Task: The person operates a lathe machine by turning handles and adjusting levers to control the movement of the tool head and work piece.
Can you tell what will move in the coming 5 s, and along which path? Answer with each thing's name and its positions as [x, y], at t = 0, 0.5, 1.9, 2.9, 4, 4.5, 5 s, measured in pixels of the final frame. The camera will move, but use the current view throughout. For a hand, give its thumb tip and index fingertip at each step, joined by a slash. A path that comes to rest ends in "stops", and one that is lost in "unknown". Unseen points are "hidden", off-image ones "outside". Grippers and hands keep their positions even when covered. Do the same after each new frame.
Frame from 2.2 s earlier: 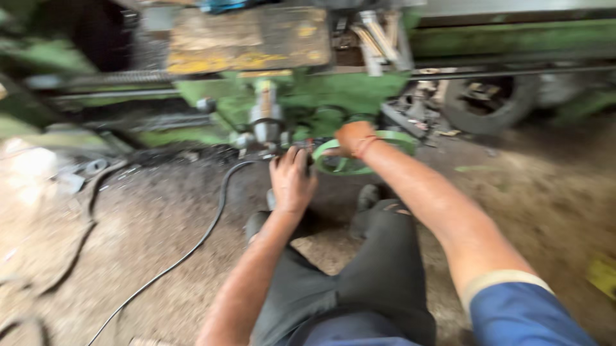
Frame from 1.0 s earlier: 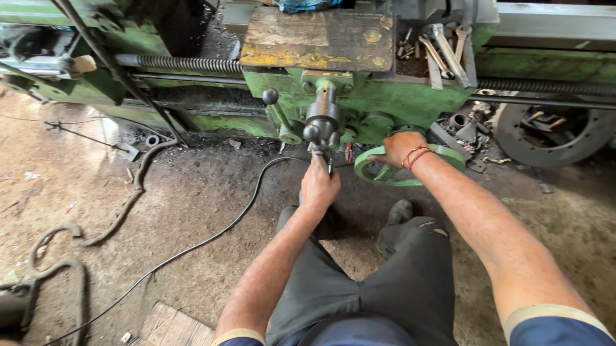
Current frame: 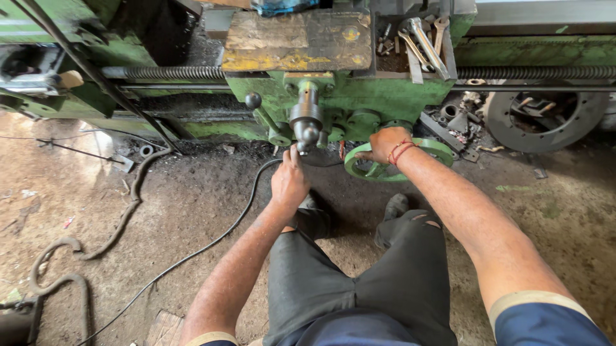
left hand: [301, 173]/[293, 145] [295, 170]/[295, 145] [291, 139]/[287, 140] [301, 146]/[269, 150] [308, 145]/[278, 135] [302, 142]/[288, 132] [312, 127]/[297, 123]

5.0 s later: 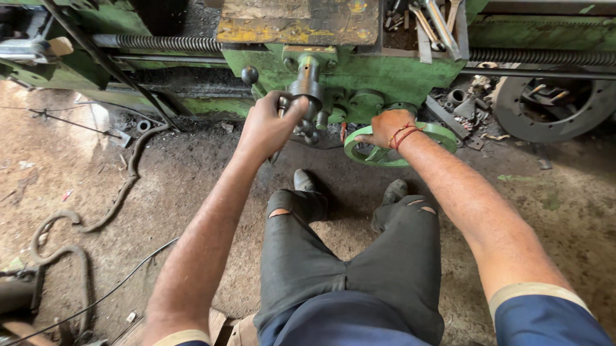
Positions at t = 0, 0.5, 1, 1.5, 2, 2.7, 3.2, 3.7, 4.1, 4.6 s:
steel ball crank handle: [296, 125] [292, 121] [301, 120] [314, 128] [321, 136] [297, 129] [298, 127] [302, 126] [304, 126] [308, 125]
left hand: [306, 104]/[289, 99] [278, 88]/[296, 108] [298, 90]/[312, 111] [316, 94]/[323, 111] [327, 95]/[328, 111] [336, 98]/[332, 110] [346, 107]/[339, 120] [352, 115]/[342, 124] [355, 122]/[343, 128] [358, 126]/[346, 128]

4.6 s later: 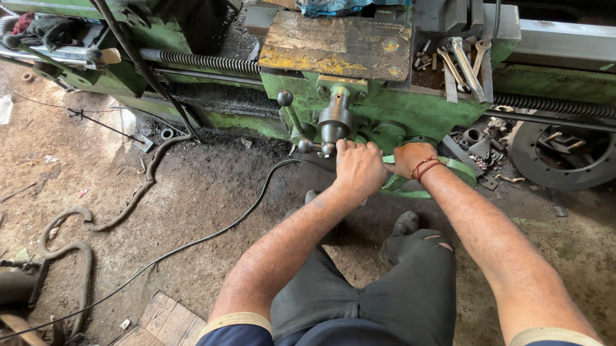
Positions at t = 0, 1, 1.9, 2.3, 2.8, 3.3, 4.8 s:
left hand: [380, 154]/[368, 155] [370, 167]/[364, 162] [355, 177]/[335, 152] [339, 179]/[333, 155] [330, 179]/[317, 149] [318, 177]/[317, 147] [299, 169]/[312, 140]

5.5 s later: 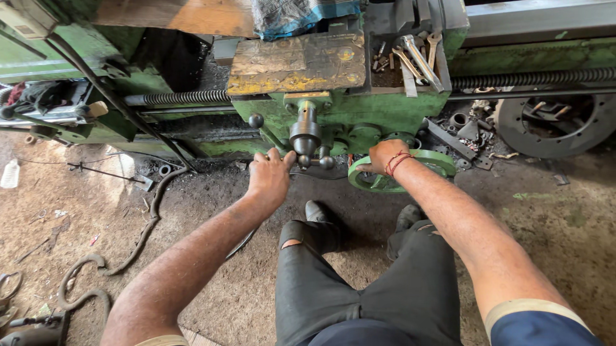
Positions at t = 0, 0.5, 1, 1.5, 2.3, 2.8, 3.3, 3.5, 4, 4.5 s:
left hand: [276, 178]/[287, 153] [261, 147]/[272, 144] [264, 148]/[269, 155] [267, 144]/[270, 153] [277, 141]/[286, 150] [285, 140]/[293, 149] [295, 140]/[301, 148] [298, 140]/[303, 148] [302, 140]/[305, 145] [311, 140]/[310, 143]

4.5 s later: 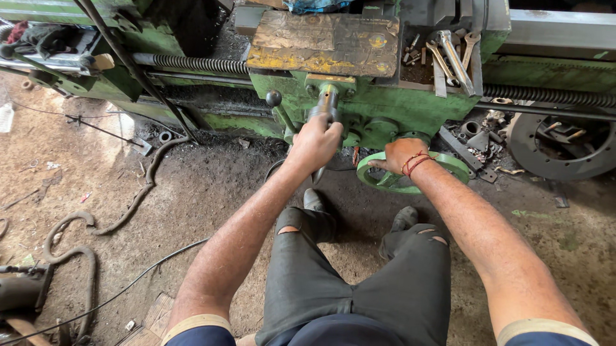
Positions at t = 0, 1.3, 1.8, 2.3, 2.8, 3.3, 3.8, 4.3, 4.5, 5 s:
left hand: [337, 124]/[333, 126] [357, 128]/[356, 137] [363, 132]/[358, 142] [368, 140]/[361, 148] [369, 148]/[360, 152] [367, 157]/[358, 155] [366, 159]/[362, 157] [375, 157]/[368, 156] [375, 162]/[375, 152] [363, 165]/[355, 150]
right hand: [369, 165]/[395, 160] [368, 166]/[395, 162] [368, 166]/[395, 160] [371, 165]/[395, 160] [370, 165]/[394, 158] [371, 166]/[394, 158] [370, 166]/[394, 159] [366, 165]/[387, 155] [368, 162]/[382, 153] [373, 166]/[391, 156]

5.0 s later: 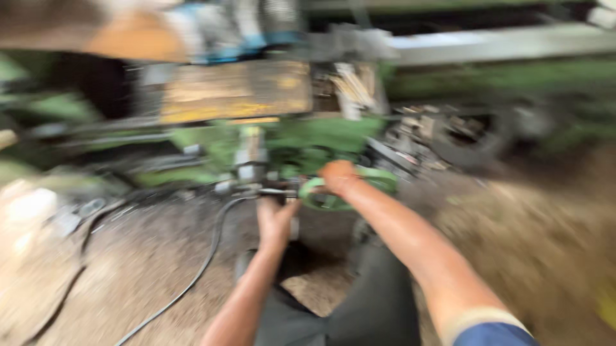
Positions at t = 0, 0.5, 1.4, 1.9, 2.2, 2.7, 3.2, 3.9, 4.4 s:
steel ball crank handle: [260, 191] [256, 194] [249, 195] [249, 196] [248, 195] [245, 194] [245, 195] [242, 196] [240, 197]
left hand: [299, 199]/[288, 187] [277, 211]/[261, 202] [263, 218]/[241, 193] [255, 223]/[237, 190] [245, 220]/[235, 189] [231, 221]/[233, 189] [226, 217]/[231, 183] [202, 199]/[215, 188] [203, 192]/[210, 196]

